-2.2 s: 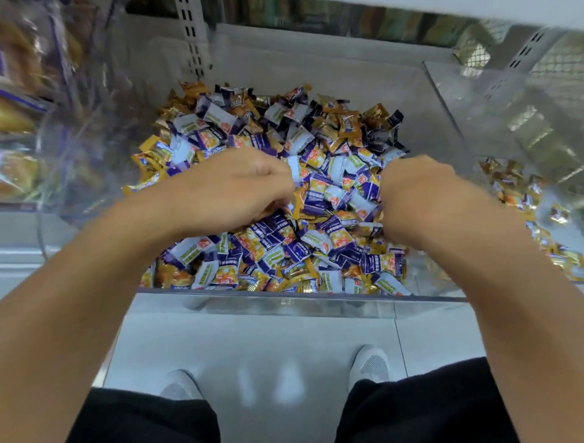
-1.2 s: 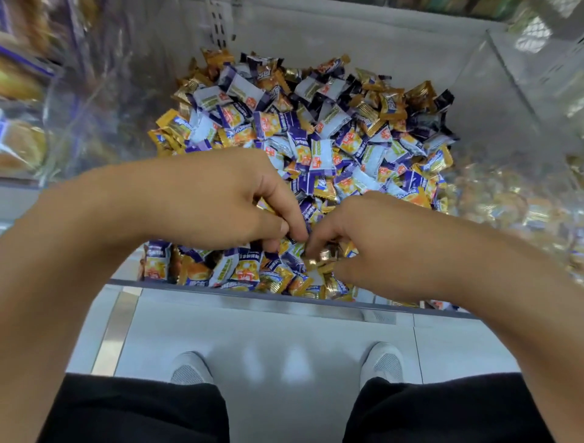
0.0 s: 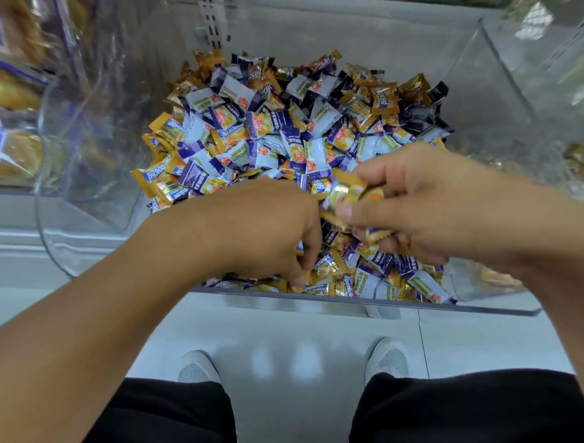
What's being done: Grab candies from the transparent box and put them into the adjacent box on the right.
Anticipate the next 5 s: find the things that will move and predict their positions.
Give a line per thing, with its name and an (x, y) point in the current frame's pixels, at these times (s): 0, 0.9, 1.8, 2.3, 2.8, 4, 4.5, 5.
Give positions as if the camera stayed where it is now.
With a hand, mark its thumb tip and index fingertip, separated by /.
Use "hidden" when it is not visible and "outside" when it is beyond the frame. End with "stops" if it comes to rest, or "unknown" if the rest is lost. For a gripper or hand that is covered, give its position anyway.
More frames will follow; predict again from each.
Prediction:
handful of gold-wrapped candies: (356, 201) (370, 121) (332, 247) outside outside hidden hidden hidden
handful of gold-wrapped candies: (299, 248) (294, 155) (263, 193) (420, 152) outside hidden hidden hidden
left hand: (312, 284)/(308, 274) (310, 135)/(331, 150) (320, 173)/(288, 201) (500, 101)/(479, 137) outside (355, 130)/(323, 172) unknown
right hand: (333, 205)/(345, 219) (366, 105)/(352, 112) (317, 264)/(320, 273) outside outside (522, 89)/(467, 170) unknown

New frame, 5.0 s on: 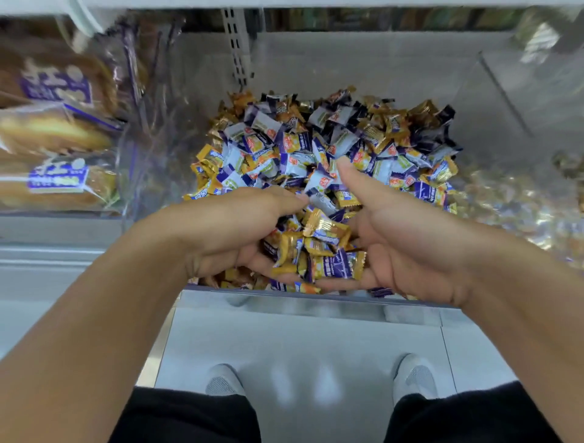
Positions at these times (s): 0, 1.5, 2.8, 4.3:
handful of gold-wrapped candies: hidden (418, 126) (387, 213) (379, 178)
left hand: (308, 194)/(313, 209) (314, 191)/(294, 179) (320, 169)/(298, 165) (324, 136)/(306, 131)
right hand: (328, 232)/(306, 247) (419, 129)/(401, 147) (354, 234)/(388, 241) (346, 197)/(360, 198)

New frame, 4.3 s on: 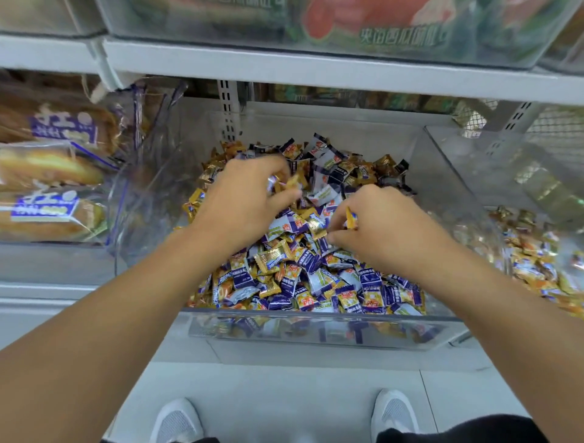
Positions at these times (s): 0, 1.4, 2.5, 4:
handful of gold-wrapped candies: (350, 219) (354, 220) hidden (387, 194)
handful of gold-wrapped candies: (287, 183) (304, 216) hidden hidden
left hand: (302, 182)/(287, 178) (332, 220)/(319, 220) (324, 176)/(310, 182) (344, 296)/(340, 283)
right hand: (322, 235)/(334, 237) (341, 228)/(360, 232) (353, 169)/(369, 170) (366, 199)/(401, 208)

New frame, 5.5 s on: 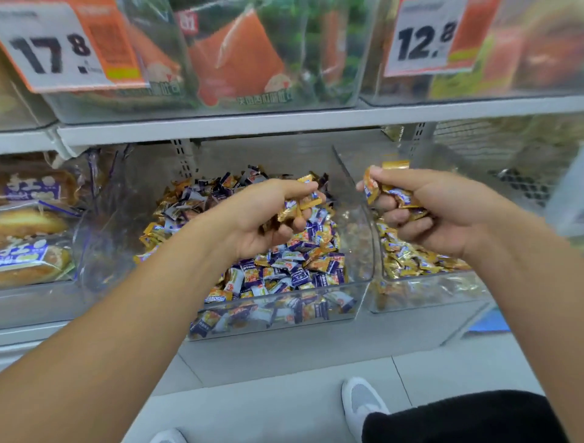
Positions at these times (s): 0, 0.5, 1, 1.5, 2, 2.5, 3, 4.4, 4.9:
handful of gold-wrapped candies: (394, 190) (481, 199) (479, 204) (478, 203) hidden hidden hidden hidden hidden
handful of gold-wrapped candies: (297, 206) (395, 180) (405, 184) hidden hidden hidden hidden hidden hidden
left hand: (320, 186)/(326, 200) (409, 166)/(426, 173) (409, 171)/(430, 185) (417, 162)/(431, 177) (330, 185)/(327, 199) (186, 268)/(197, 264) (203, 293)/(206, 251) unknown
right hand: (370, 175)/(366, 189) (471, 174)/(466, 184) (484, 177)/(465, 184) (477, 174)/(456, 183) (441, 195)/(439, 167) (212, 265)/(225, 278) (234, 279)/(221, 280) (207, 285)/(205, 289) (188, 288)/(176, 297)

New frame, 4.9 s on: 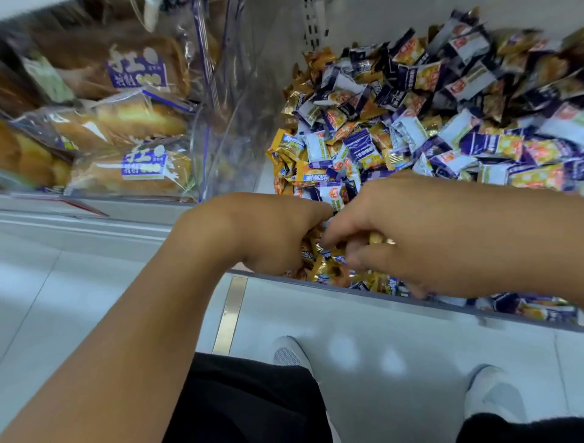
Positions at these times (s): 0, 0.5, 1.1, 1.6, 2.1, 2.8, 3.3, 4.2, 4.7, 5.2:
handful of gold-wrapped candies: hidden (342, 249) (397, 225) (505, 111) (520, 119) (538, 106) (583, 103) outside outside outside
handful of gold-wrapped candies: hidden (313, 252) (357, 232) (433, 139) (423, 119) (402, 117) (392, 117) (542, 112) outside outside
left hand: (294, 259)/(323, 244) (316, 253)/(325, 238) (365, 234)/(386, 200) (452, 119)/(469, 69) (443, 51)/(461, 69) (404, 76)/(414, 85) (429, 37)/(409, 87) outside outside outside
right hand: (334, 249)/(313, 253) (347, 269)/(338, 259) (398, 252)/(359, 234) (511, 147)/(477, 113) (526, 73)/(500, 79) (546, 64)/(531, 68) outside/(569, 47) outside unknown

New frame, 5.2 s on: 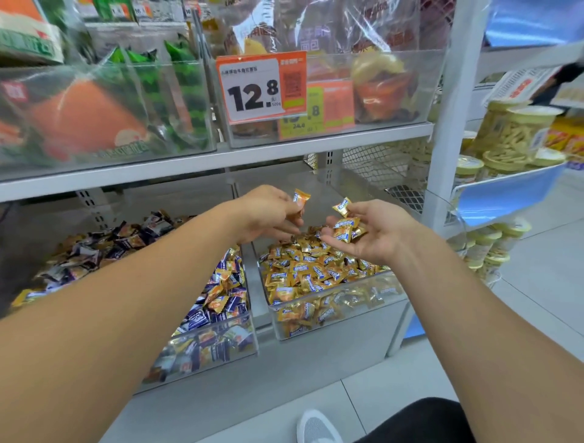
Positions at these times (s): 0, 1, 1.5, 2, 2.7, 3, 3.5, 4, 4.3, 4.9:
handful of gold-wrapped candies: hidden hidden (143, 282) (143, 278) (144, 273) (152, 276) (163, 280) (171, 271) (175, 266) (184, 256)
handful of gold-wrapped candies: hidden hidden hidden hidden hidden (70, 321) (83, 291) (96, 266) (150, 287) (148, 299)
left hand: (303, 205)/(302, 217) (89, 303)/(55, 318) (66, 326)/(77, 290) (76, 322)/(44, 330) (94, 305)/(86, 319) (83, 299)/(93, 302) (135, 328)/(111, 340) (97, 247)/(100, 247) (175, 313)/(167, 298) (159, 316)/(153, 293)
right hand: (344, 210)/(335, 215) (151, 292)/(142, 292) (143, 277)/(157, 289) (126, 311)/(150, 303) (123, 265)/(127, 267) (139, 330)/(174, 311) (139, 277)/(145, 282) (194, 279)/(201, 267) (209, 320)/(216, 292) (168, 261)/(172, 264)

